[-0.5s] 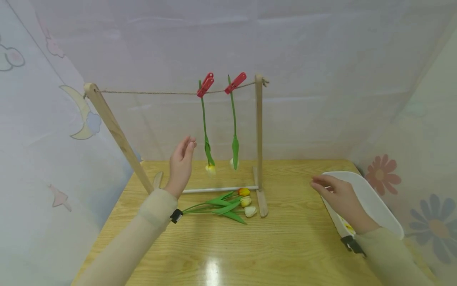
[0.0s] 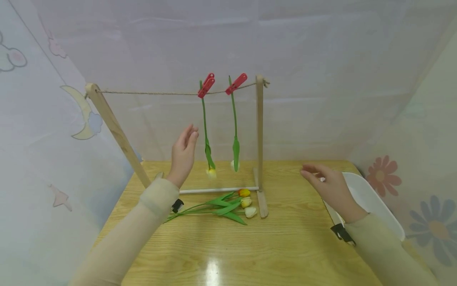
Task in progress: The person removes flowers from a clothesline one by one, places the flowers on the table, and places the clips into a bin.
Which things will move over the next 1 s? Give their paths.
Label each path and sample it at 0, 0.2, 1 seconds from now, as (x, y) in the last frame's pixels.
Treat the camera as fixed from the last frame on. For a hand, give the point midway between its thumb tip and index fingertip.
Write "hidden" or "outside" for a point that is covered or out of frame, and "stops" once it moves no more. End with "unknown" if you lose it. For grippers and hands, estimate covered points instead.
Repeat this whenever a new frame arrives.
left hand: (198, 128) (200, 126) (213, 117)
right hand: (307, 170) (302, 161) (266, 125)

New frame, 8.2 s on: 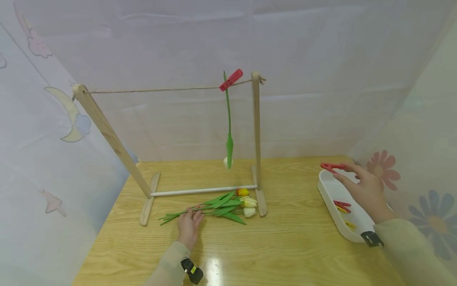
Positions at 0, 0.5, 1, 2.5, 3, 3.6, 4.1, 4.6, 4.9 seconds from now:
red clothespin: (333, 168) (340, 174) (344, 183) (344, 206) (348, 212) (353, 220) stops
left hand: (193, 209) (195, 211) (195, 211) (191, 217) (193, 220) (192, 220) (188, 211) (193, 195) (197, 184)
right hand: (344, 170) (350, 175) (352, 185) (352, 209) unknown

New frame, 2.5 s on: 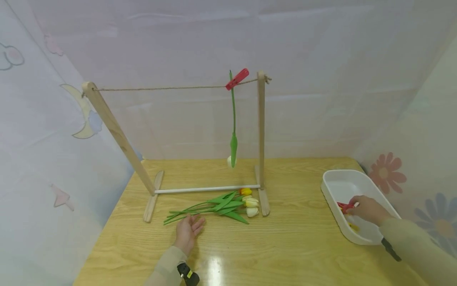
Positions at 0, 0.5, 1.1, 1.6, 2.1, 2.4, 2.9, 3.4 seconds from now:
red clothespin: (347, 207) (351, 213) (357, 221) stops
left hand: (194, 215) (196, 218) (195, 218) (192, 209) (196, 193) (200, 182) (209, 152) (223, 130)

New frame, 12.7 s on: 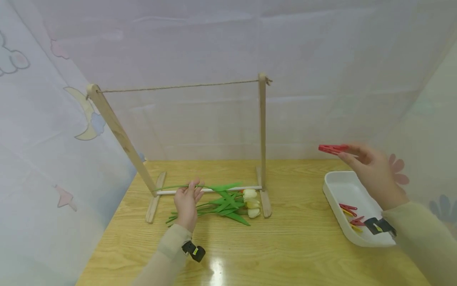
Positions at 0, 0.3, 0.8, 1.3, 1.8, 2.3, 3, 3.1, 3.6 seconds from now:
white tulip: hidden (213, 190) (212, 197) (212, 202) stops
red clothespin: hidden (339, 156) (345, 164) (348, 171) (351, 181) (348, 190) (341, 190) (341, 190) (342, 201)

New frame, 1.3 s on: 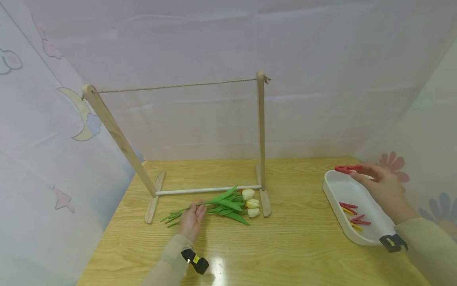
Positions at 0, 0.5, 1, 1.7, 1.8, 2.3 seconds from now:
red clothespin: (348, 170) (352, 180) (349, 189) (341, 189) (341, 189) (342, 200)
left hand: (199, 202) (198, 209) (199, 214) stops
right hand: (360, 171) (360, 179) (354, 190) (346, 191) (346, 192) unknown

